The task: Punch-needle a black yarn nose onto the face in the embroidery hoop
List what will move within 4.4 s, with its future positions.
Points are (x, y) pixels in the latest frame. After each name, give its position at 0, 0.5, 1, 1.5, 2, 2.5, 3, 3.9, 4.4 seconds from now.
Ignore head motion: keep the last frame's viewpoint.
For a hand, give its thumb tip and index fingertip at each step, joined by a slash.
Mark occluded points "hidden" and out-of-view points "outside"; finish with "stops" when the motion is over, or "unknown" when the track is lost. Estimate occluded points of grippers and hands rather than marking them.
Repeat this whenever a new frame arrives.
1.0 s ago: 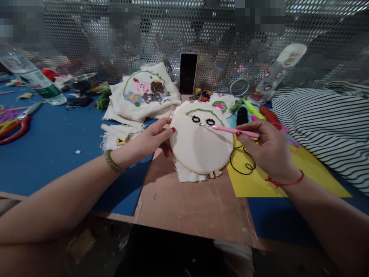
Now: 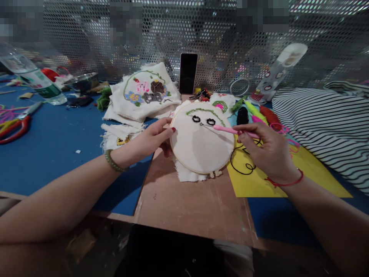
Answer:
light pink punch needle: (235, 132) (236, 132) (237, 133) (236, 133) (226, 139) (226, 139) (229, 140) (230, 139) (232, 135)
right hand: (238, 133)/(231, 131) (239, 134)/(234, 131) (239, 134)/(233, 133) (238, 133)/(232, 133) (226, 143)/(221, 139) (225, 147)/(217, 139) (228, 146)/(219, 140) (229, 146)/(220, 140) (232, 140)/(226, 130)

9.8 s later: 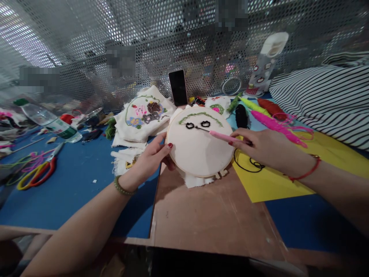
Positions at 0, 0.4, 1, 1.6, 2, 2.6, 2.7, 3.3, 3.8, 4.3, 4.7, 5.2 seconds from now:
light pink punch needle: (229, 139) (229, 139) (230, 139) (229, 139) (229, 139) (227, 142) (227, 142) (222, 142) (218, 140) (217, 139) (225, 138) (227, 140)
right hand: (229, 141)/(230, 140) (229, 142)/(229, 140) (231, 141)/(230, 140) (230, 140)/(228, 136) (230, 140)/(227, 136) (230, 144)/(223, 138) (229, 144)/(223, 139) (229, 147)/(223, 142) (224, 146)/(219, 139) (222, 144)/(217, 137) (233, 143)/(229, 141) (235, 144)/(231, 145)

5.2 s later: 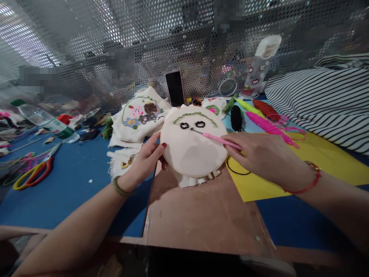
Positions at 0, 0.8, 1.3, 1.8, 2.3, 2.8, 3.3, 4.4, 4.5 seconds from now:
light pink punch needle: (221, 141) (222, 141) (222, 141) (214, 145) (221, 144) (221, 145) (223, 143) (214, 145) (213, 144)
left hand: (168, 143)/(173, 132) (168, 143)/(172, 132) (168, 143)/(172, 130) (169, 144)/(174, 129) (166, 140)/(172, 130) (166, 141)/(172, 130) (166, 141)/(172, 129) (168, 141)/(173, 124) (170, 141)/(172, 124)
right hand: (228, 145)/(225, 146) (230, 143)/(226, 144) (230, 142)/(228, 145) (219, 149)/(217, 149) (229, 148)/(226, 149) (230, 148)/(227, 152) (231, 146)/(226, 148) (215, 149)/(216, 145) (215, 150)/(216, 145)

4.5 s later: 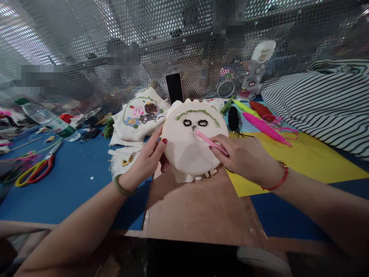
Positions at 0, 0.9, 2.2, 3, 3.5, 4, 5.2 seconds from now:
embroidery hoop with white fabric and stitched face: (195, 140) (198, 143) (195, 140) (196, 135) (202, 146) stops
light pink punch needle: (211, 143) (219, 144) (221, 144) (218, 138) (226, 135) (236, 139) (237, 139)
left hand: (170, 139)/(171, 124) (174, 144)/(173, 133) (171, 142)/(169, 129) (172, 142)/(170, 121) (180, 148)/(180, 147) (179, 149)/(179, 147) (180, 148)/(179, 143)
right hand: (212, 148)/(213, 144) (222, 146)/(223, 148) (225, 145)/(224, 149) (219, 141)/(210, 136) (217, 137)/(210, 135) (219, 138)/(217, 137) (219, 141)/(216, 138)

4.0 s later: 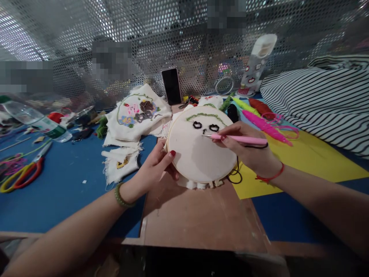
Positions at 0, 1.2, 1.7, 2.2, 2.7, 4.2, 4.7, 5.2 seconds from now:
light pink punch needle: (238, 139) (238, 140) (235, 145) (239, 143) (226, 152) (221, 150) (237, 147) (224, 151)
right hand: (219, 138)/(217, 137) (220, 141)/(216, 138) (216, 146)/(210, 142) (221, 145)/(215, 141) (212, 152)/(204, 148) (207, 152)/(201, 148) (215, 147)/(211, 146) (207, 153)/(201, 150)

